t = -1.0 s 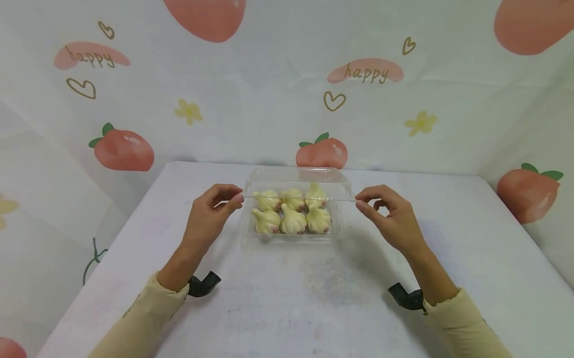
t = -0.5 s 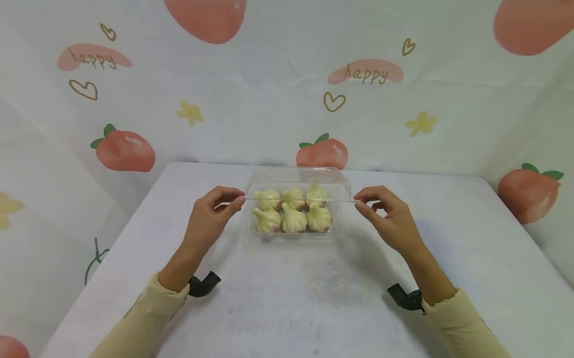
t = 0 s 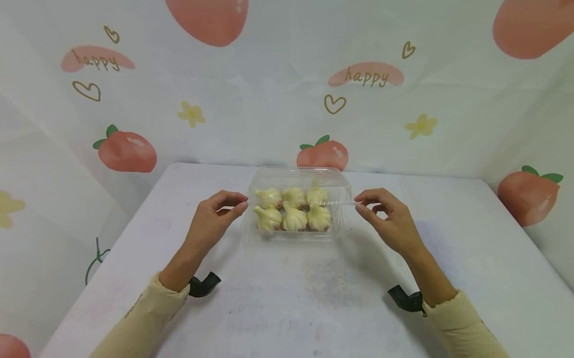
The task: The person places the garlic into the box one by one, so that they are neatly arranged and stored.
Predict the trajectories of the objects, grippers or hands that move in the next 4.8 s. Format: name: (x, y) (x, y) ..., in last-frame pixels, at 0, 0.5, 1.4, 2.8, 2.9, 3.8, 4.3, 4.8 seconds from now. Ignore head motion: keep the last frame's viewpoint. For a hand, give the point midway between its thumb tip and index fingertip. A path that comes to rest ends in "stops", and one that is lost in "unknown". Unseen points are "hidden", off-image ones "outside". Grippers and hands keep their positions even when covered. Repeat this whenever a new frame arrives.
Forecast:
left hand: (243, 203) (245, 205) (247, 207) (245, 210) (245, 210) (246, 212) stops

